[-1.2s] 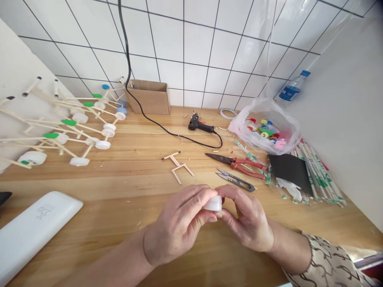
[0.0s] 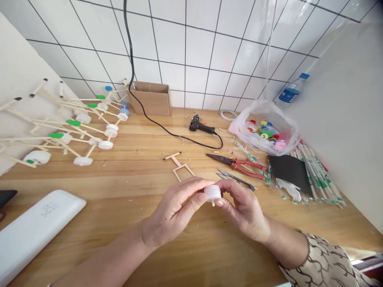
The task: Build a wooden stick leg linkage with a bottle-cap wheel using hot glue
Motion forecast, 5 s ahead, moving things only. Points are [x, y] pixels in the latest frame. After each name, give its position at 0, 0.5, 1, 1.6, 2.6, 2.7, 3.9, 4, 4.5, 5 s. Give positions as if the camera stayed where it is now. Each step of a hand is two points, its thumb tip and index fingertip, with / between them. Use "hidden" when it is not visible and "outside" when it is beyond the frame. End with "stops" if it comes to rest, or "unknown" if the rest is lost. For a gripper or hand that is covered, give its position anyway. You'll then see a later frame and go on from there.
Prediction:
white bottle-cap wheel with wooden axle: [212, 192] [211, 193] [213, 188] [210, 188] [215, 202] [214, 202] [210, 193] stops
left hand: [208, 196]/[217, 187] [212, 200]/[213, 189] [210, 197]/[213, 181] [204, 193]/[207, 186] [218, 211]/[219, 195] [217, 210]/[219, 197] [214, 197]/[215, 190] [214, 200]/[216, 193] [214, 195]/[216, 190] [211, 196]/[214, 186]
right hand: [217, 201]/[214, 194] [216, 199]/[214, 191] [216, 196]/[215, 188] [213, 200]/[216, 201] [220, 204]/[221, 216] [222, 204]/[220, 215] [215, 201]/[211, 190] [217, 202]/[211, 191] [213, 203]/[212, 187] [218, 200]/[211, 186]

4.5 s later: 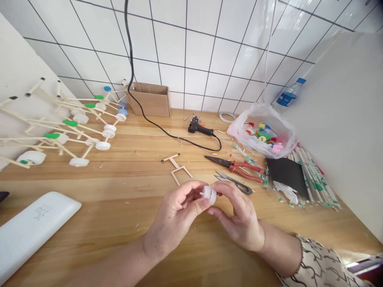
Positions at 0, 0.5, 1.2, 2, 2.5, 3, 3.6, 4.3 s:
white bottle-cap wheel with wooden axle: [209, 195] [210, 195] [210, 196] [209, 198] [210, 199] [210, 199] [204, 188] [205, 191]
left hand: [212, 198]/[214, 193] [209, 199]/[213, 189] [206, 202]/[212, 193] [203, 201]/[212, 193] [204, 203]/[214, 194] [201, 201]/[215, 194] [205, 194]/[208, 181] [207, 195]/[211, 188]
right hand: [211, 206]/[210, 190] [216, 203]/[210, 189] [214, 204]/[208, 193] [215, 198]/[208, 194] [213, 200]/[208, 196] [212, 199]/[207, 196] [212, 195]/[208, 179] [208, 198]/[207, 191]

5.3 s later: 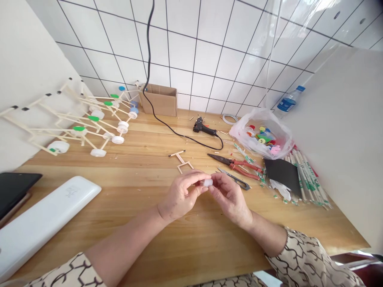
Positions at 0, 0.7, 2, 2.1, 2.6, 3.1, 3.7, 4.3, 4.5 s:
left hand: [207, 185]/[213, 179] [208, 184]/[211, 178] [211, 187]/[212, 183] [211, 187]/[212, 181] [210, 186]/[215, 177] [208, 178]/[207, 184] [210, 182]/[208, 187] [212, 183]/[208, 190] [213, 184]/[209, 191]
right hand: [210, 186]/[208, 181] [209, 181]/[207, 180] [209, 185]/[208, 186] [210, 182]/[208, 185] [212, 178]/[208, 181] [208, 193]/[208, 175] stops

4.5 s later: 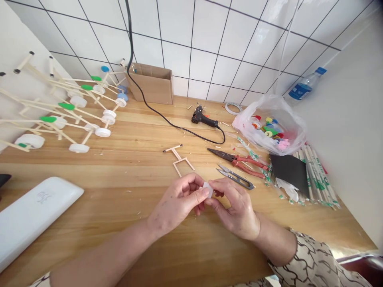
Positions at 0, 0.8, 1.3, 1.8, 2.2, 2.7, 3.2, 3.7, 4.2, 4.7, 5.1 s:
left hand: [213, 189]/[208, 195] [212, 195]/[212, 178] [211, 195]/[213, 185] [211, 195]/[212, 183] [211, 197]/[214, 187] [211, 194]/[213, 182] [208, 192]/[211, 183] [209, 195]/[213, 188] [206, 196]/[215, 190] [205, 196]/[214, 187] [205, 193]/[212, 184]

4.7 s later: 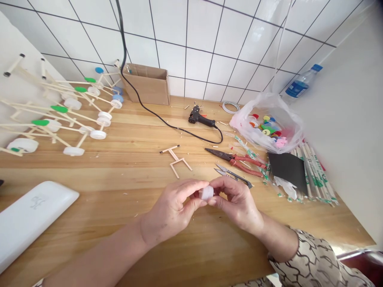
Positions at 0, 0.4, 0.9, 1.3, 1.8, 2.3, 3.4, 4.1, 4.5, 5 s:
left hand: [202, 196]/[211, 187] [203, 194]/[209, 184] [200, 194]/[210, 184] [202, 193]/[211, 178] [202, 193]/[208, 180] [206, 198]/[209, 190] [206, 199]/[209, 198] [207, 195]/[207, 184] [204, 194]/[209, 184] [205, 194]/[209, 181]
right hand: [207, 199]/[208, 193] [205, 197]/[204, 189] [208, 198]/[209, 190] [206, 194]/[206, 186] [208, 192]/[204, 185] [207, 199]/[208, 191] [205, 201]/[208, 192] [207, 191]/[207, 186] [209, 190]/[205, 184] [208, 194]/[206, 186]

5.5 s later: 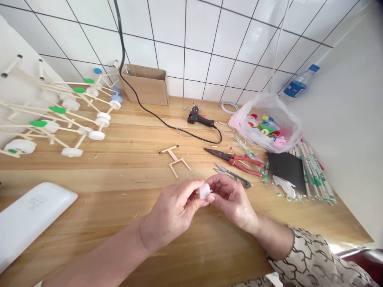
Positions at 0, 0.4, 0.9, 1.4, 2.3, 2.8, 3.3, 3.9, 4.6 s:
left hand: [204, 195]/[207, 187] [206, 196]/[207, 187] [204, 196]/[204, 185] [201, 196]/[208, 180] [200, 193]/[209, 189] [201, 193]/[210, 186] [202, 182]/[204, 178] [207, 187]/[208, 186] [208, 191]/[208, 189]
right hand: [207, 197]/[206, 189] [207, 198]/[208, 189] [205, 197]/[203, 185] [206, 197]/[206, 186] [208, 196]/[205, 189] [209, 196]/[205, 188] [206, 194]/[201, 175] [206, 194]/[204, 185] [209, 195]/[202, 186]

